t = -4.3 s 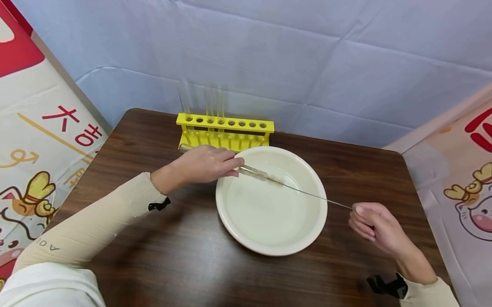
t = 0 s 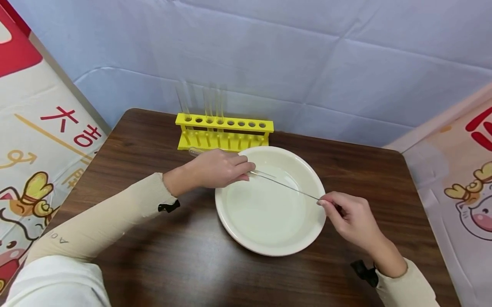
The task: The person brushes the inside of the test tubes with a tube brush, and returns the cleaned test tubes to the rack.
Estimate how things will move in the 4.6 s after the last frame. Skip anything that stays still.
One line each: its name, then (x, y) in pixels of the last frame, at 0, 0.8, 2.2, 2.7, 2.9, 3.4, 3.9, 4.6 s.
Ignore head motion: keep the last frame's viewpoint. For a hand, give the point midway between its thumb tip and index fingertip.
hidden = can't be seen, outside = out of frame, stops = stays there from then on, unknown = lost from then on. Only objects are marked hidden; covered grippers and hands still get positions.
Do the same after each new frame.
wire tube brush: (271, 179) (252, 176) (259, 179) (265, 178) (268, 176) (275, 178) (284, 179) (297, 181)
clear glass test tube: (233, 165) (241, 170) (242, 172) (238, 168) (237, 166) (233, 164) (227, 163) (220, 161)
left hand: (255, 173) (263, 178) (262, 181) (256, 177) (256, 176) (252, 174) (247, 172) (241, 167)
right hand: (324, 203) (302, 200) (321, 205) (333, 202) (337, 200) (342, 201) (352, 202) (365, 204)

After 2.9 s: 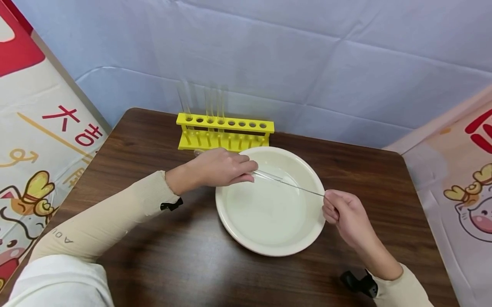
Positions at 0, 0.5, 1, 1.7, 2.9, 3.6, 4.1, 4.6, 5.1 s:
wire tube brush: (268, 177) (275, 178) (285, 180) (297, 181) (307, 189) (318, 203) (310, 206) (308, 205) (307, 205)
clear glass test tube: (238, 166) (234, 164) (228, 163) (221, 161) (215, 161) (198, 134) (181, 113) (188, 108) (193, 98)
left hand: (257, 176) (253, 174) (247, 172) (241, 167) (235, 168) (215, 140) (197, 106) (197, 95) (198, 86)
right hand: (337, 201) (342, 202) (352, 203) (365, 205) (370, 204) (374, 209) (365, 213) (362, 212) (360, 212)

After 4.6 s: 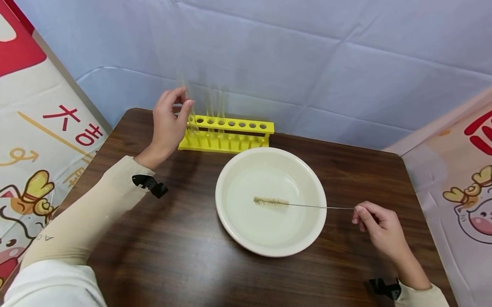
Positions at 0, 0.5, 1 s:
clear glass test tube: (188, 108) (194, 98) (196, 99)
left hand: (197, 95) (198, 86) (201, 86)

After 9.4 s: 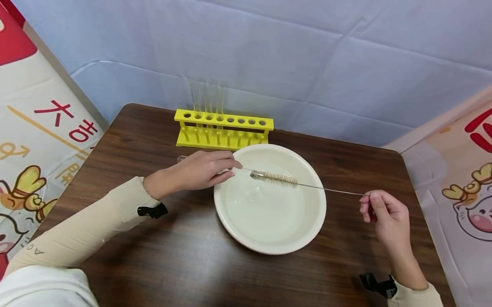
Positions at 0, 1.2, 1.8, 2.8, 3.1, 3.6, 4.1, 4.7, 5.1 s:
wire tube brush: (311, 186) (294, 188) (271, 183) (257, 179) (259, 178) (261, 180) (262, 180) (267, 180) (273, 184)
clear glass test tube: (220, 166) (229, 171) (235, 166) (246, 173) (247, 172) (249, 175) (247, 173) (245, 170) (243, 169)
left hand: (243, 172) (252, 176) (256, 173) (266, 182) (268, 181) (270, 184) (267, 183) (264, 177) (261, 176)
right hand: (373, 197) (354, 194) (328, 203) (310, 205) (314, 203) (319, 213) (326, 212) (336, 210) (343, 212)

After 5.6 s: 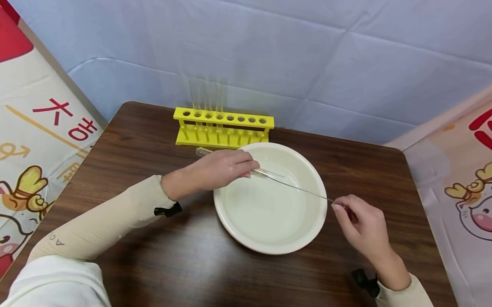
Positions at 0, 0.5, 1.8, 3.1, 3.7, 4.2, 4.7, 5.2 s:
wire tube brush: (278, 182) (286, 186) (297, 183) (311, 192) (310, 185) (298, 179) (279, 176) (264, 175)
clear glass test tube: (240, 165) (238, 165) (231, 162) hidden (224, 158) (226, 160) (232, 160) (240, 166)
left hand: (260, 173) (257, 174) (249, 168) unknown
right hand: (340, 206) (354, 216) (359, 208) (382, 218) (373, 211) (357, 205) (341, 208) (320, 210)

